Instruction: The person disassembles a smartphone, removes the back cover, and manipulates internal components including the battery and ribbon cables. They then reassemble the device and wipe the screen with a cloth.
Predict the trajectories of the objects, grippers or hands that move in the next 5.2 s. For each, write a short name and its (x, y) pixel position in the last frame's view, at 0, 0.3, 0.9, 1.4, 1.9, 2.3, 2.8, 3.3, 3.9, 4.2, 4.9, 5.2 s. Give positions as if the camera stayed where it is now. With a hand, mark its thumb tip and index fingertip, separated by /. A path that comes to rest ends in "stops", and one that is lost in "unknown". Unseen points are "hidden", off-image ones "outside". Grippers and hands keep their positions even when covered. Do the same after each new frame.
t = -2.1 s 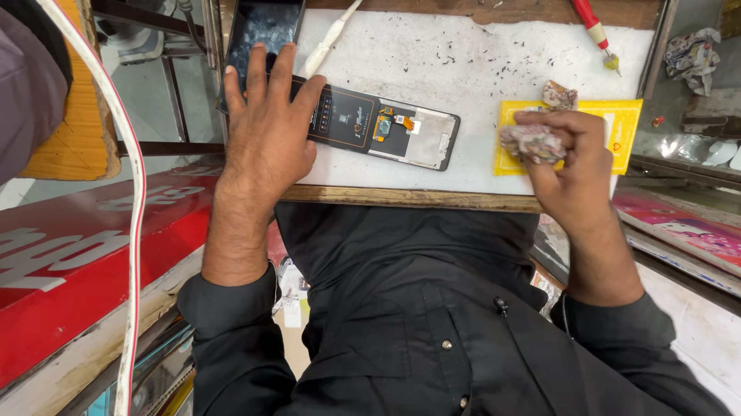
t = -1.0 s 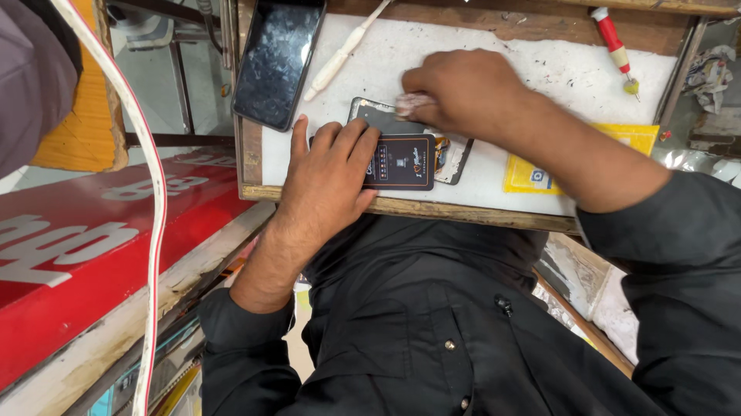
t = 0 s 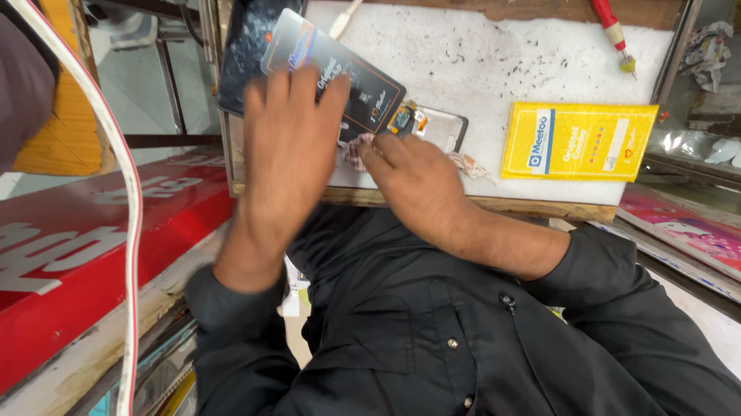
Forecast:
crumpled patterned cloth: (364, 150) (399, 162) (467, 210) (473, 209) hidden hidden hidden hidden hidden hidden hidden hidden
replacement phone screen with printed film: (333, 73) (335, 79) (335, 79) (335, 79) (335, 79) (343, 81) (357, 124) (403, 129) (408, 125) (407, 124) (403, 135) (440, 151)
open phone chassis: (405, 129) (400, 133) (402, 136) (402, 136) (402, 136) (402, 136) (402, 136) (402, 136) (404, 128) (404, 126) (401, 136) (440, 147)
left hand: (323, 119)/(337, 82) (343, 156)/(343, 139) (400, 193)/(404, 175) (458, 209)/(472, 183) (386, 153)/(390, 120) (300, 102)/(343, 44) (339, 158)/(366, 92) (384, 171)/(411, 124) (388, 164)/(415, 120) (389, 162)/(414, 119) (434, 156)/(445, 107) (440, 161)/(436, 137)
right hand: (383, 172)/(366, 145) (419, 183)/(403, 161) (493, 207)/(468, 195) (498, 233)/(484, 228) unknown

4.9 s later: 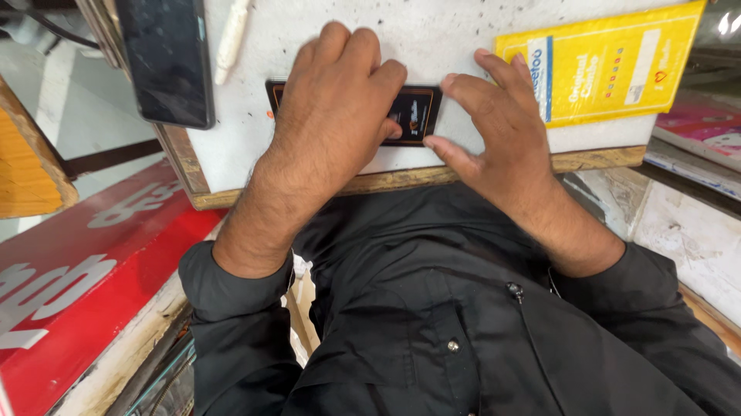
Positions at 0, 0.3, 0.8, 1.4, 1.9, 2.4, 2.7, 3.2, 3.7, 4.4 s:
replacement phone screen with printed film: (353, 113) (389, 133) (370, 176) (402, 132) (374, 109) (386, 130) (395, 170) (415, 165) (424, 167) (368, 73)
open phone chassis: (353, 113) (395, 125) (376, 167) (399, 105) (373, 104) (380, 119) (395, 160) (415, 156) (424, 161) (366, 74)
left hand: (398, 130)/(397, 69) (395, 144)/(383, 117) (393, 171)/(372, 150) (354, 185)/(259, 146) (364, 150)/(364, 122) (373, 174)/(357, 140) (376, 187)/(380, 157) (391, 188)/(392, 155) (390, 195)/(386, 164) (359, 122)/(359, 102)
right hand: (429, 145)/(445, 94) (414, 154)/(419, 115) (399, 187)/(395, 145) (472, 118)/(480, 92) (453, 125)/(432, 109) (434, 122)/(428, 71) (417, 170)/(415, 118) (425, 166)/(424, 128) (414, 184)/(413, 155) (410, 152)/(463, 20)

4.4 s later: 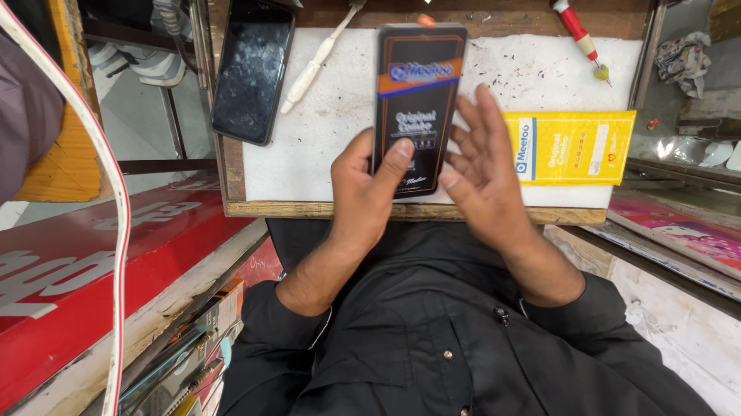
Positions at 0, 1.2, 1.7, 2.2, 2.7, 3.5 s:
replacement phone screen with printed film: (417, 111) (381, 139) (412, 159) (478, 161) (510, 157) (513, 139)
open phone chassis: (417, 111) (381, 139) (402, 161) (491, 161) (384, 140) (379, 134)
yellow Meetoo envelope: (565, 148) (537, 137) (531, 128) stops
left hand: (406, 145)/(407, 131) (334, 145)/(331, 121) (393, 202)/(370, 131) (480, 216)/(513, 101) (355, 160)/(335, 92) (281, 125)/(261, 93)
right hand: (445, 172)/(493, 85) (493, 179)/(491, 111) (421, 195)/(426, 119) (460, 203)/(534, 118) (493, 194)/(584, 104) (591, 149)/(626, 105)

